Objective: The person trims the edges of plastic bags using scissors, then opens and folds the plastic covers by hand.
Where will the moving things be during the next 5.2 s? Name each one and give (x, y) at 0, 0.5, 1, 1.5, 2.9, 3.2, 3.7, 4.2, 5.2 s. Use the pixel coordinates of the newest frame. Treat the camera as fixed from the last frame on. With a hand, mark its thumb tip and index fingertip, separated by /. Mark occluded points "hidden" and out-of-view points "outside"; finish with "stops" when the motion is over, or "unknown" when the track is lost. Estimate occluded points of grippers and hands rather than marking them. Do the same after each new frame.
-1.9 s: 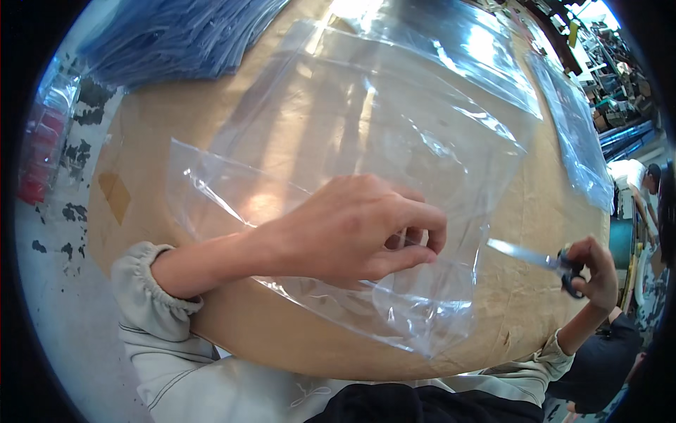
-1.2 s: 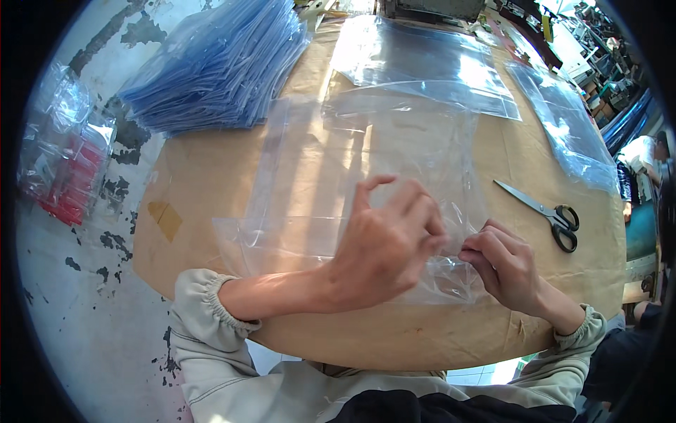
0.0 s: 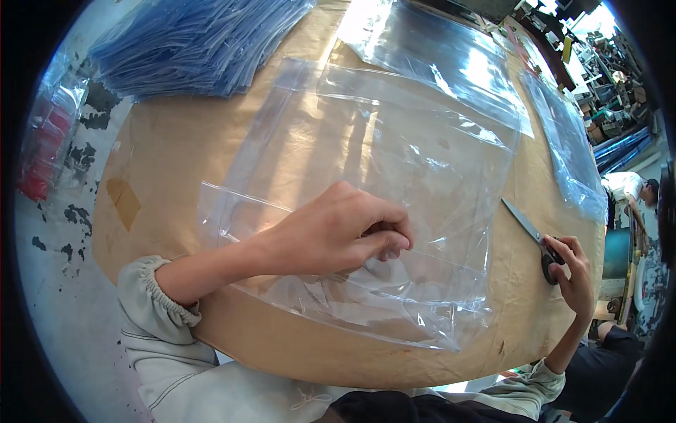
black-handled scissors: (540, 241) (571, 252) (484, 301) (480, 304) (473, 299) (472, 299) (472, 300) (478, 295) (478, 289)
clear plastic bag: (370, 196) (367, 207) (355, 207) (357, 210) (356, 206) (355, 208) (354, 208) (353, 200) (370, 206)
left hand: (399, 246)/(403, 243) (395, 253)/(420, 234) (390, 253)/(409, 221) (391, 253)/(402, 230) (374, 246)/(359, 256) (375, 247)/(359, 257) (377, 246)/(359, 254) (342, 238)/(333, 236) (376, 243)/(360, 257)
right hand: (552, 267)/(550, 238) (566, 315)/(558, 246) (493, 335)/(493, 309) (487, 334)/(490, 309) (482, 333)/(488, 308) (481, 334)/(487, 309) (480, 337)/(487, 308) (498, 341)/(494, 306) (490, 330)/(490, 300)

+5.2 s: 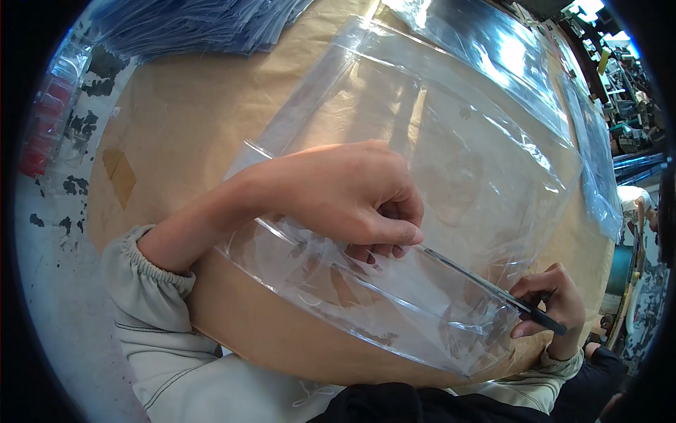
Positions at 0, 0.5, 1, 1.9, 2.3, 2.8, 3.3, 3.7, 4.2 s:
left hand: (413, 238)/(392, 251) (414, 238)/(393, 251) (407, 240)/(393, 249) (413, 232)/(424, 210) (417, 233)/(422, 215) (397, 227)/(398, 212) (362, 221)/(338, 220) (374, 225)/(351, 233) (377, 223)/(352, 233)
right hand: (507, 337)/(510, 305) (504, 339)/(509, 305) (513, 347)/(510, 307) (509, 347)/(506, 309) (504, 347)/(505, 308) (498, 345)/(503, 307) (506, 356)/(504, 313) (497, 354)/(500, 309) (494, 352)/(500, 308)

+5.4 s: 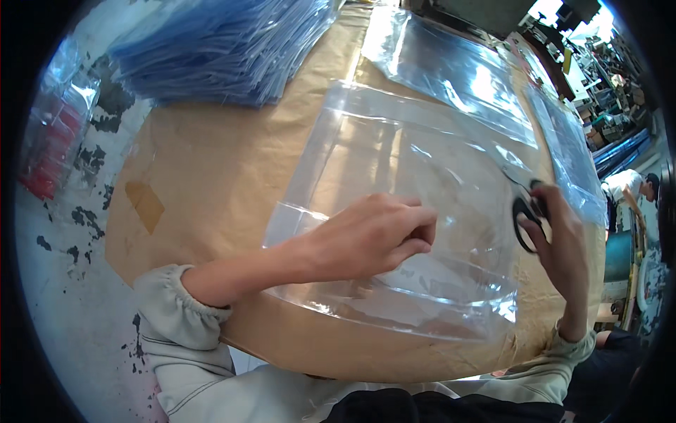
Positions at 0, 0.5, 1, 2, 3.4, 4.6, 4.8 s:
black-handled scissors: (527, 195) (491, 171) (491, 171) (489, 175) (455, 223) (444, 222) (445, 222)
clear plastic bag: (407, 206) (407, 207) (407, 211) (423, 205) (450, 217) stops
left hand: (421, 257)/(416, 246) (395, 255)/(391, 245) (287, 253)/(282, 245) (119, 234)/(116, 218) (375, 208)/(385, 209) (374, 206)/(394, 199) (373, 207)/(393, 200)
right hand: (529, 232)/(537, 197) (443, 259)/(454, 253) (446, 267)/(463, 262) (510, 217)/(504, 187) (479, 289)/(452, 238) (459, 283)/(452, 236) (455, 281)/(448, 234)

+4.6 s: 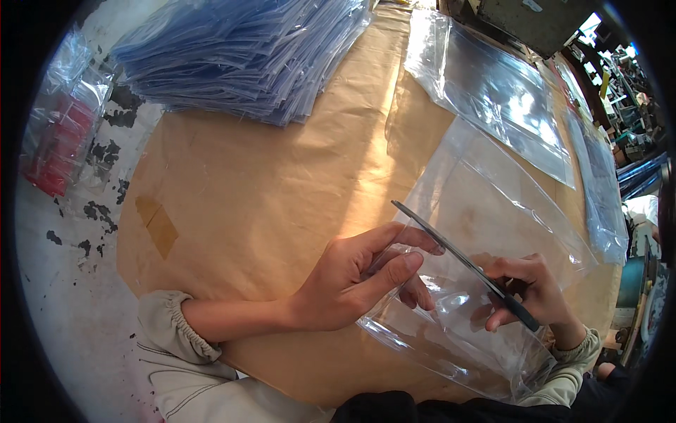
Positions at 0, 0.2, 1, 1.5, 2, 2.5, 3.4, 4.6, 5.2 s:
black-handled scissors: (478, 274) (479, 274) (551, 182) (545, 178) (544, 175) (642, 223) (535, 219) (551, 189) (528, 202)
clear plastic bag: (477, 264) (479, 264) (475, 261) (474, 263) (478, 260) (483, 256) (399, 323) (424, 309) (373, 279)
left hand: (412, 261)/(433, 249) (412, 262)/(431, 249) (397, 265)/(396, 209) (365, 322)/(396, 305) (384, 311)/(404, 287) (329, 206)/(319, 239) (323, 226)/(319, 197) (501, 227)/(498, 207) (321, 373)/(357, 340)
right hand: (481, 333)/(482, 283) (478, 330)/(479, 280) (568, 191)/(531, 194) (564, 180)/(527, 183) (561, 180)/(525, 186) unknown

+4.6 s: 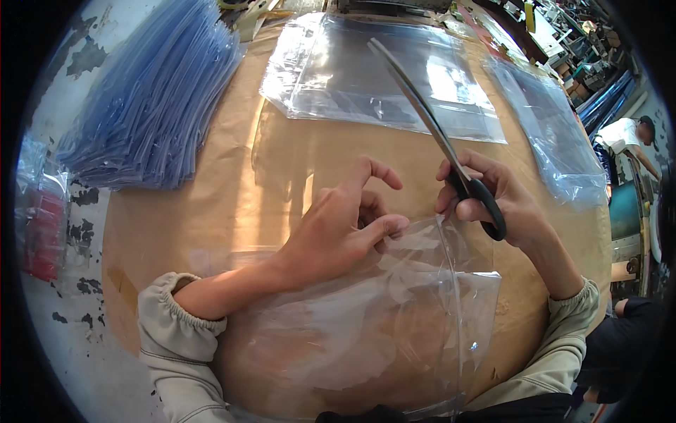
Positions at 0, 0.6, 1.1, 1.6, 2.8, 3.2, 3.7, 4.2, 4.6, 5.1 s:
black-handled scissors: (452, 159) (428, 177) (432, 231) (488, 294) (495, 327) (497, 328) (490, 326) (493, 326) (488, 326) (484, 329)
clear plastic bag: (359, 317) (294, 316) (262, 328) (258, 315) stops
left hand: (401, 221)/(395, 199) (271, 390)/(288, 358) (382, 300)/(371, 288) (386, 301)/(377, 307) (385, 284)/(383, 273) (384, 302)/(383, 281) (373, 289)/(382, 275) (370, 288)/(381, 278) (380, 298)/(382, 275) (379, 299)/(383, 267)
right hand: (450, 215)/(440, 178) (425, 229)/(424, 200) (405, 293)/(406, 262) (498, 340)/(487, 317) (497, 366)/(500, 344) (508, 367)/(501, 344) (499, 372)/(499, 345) (498, 368)/(501, 343) (497, 373)/(498, 343) (516, 374)/(495, 347)

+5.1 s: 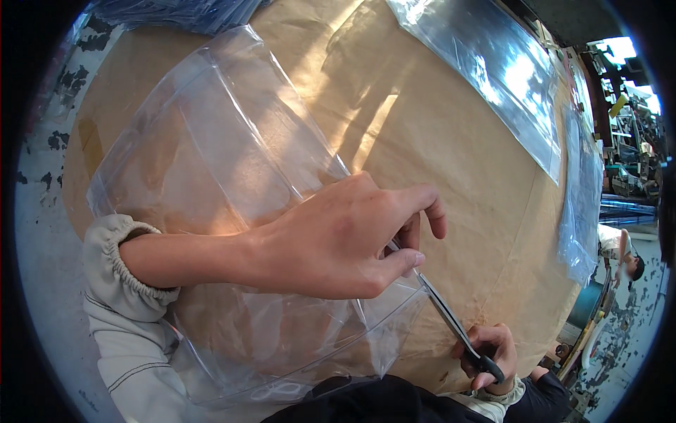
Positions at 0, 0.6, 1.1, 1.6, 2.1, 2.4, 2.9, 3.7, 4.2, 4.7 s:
black-handled scissors: (459, 332) (460, 333) (455, 331) (457, 332) (470, 327) (501, 302) (493, 251) stops
clear plastic bag: (257, 222) (262, 214) (259, 215) (257, 217) (260, 217) (255, 221) (253, 241) (257, 244) (280, 243) (296, 238)
left hand: (407, 264)/(425, 232) (404, 248)/(428, 222) (403, 268)/(430, 240) (407, 269)/(429, 241) (404, 270)/(432, 244) (408, 273)/(432, 247) (438, 233)/(464, 223) (346, 45)/(355, 40) (384, 180)/(391, 158) (394, 167)/(383, 165)
right hand: (474, 389)/(460, 353) (473, 386)/(460, 354) (464, 385)/(455, 355) (458, 385)/(457, 355) (480, 380)/(467, 349) (473, 342)/(489, 309) (454, 268)/(467, 245) (423, 271)/(423, 275) (445, 269)/(447, 267) (423, 236)/(431, 220)

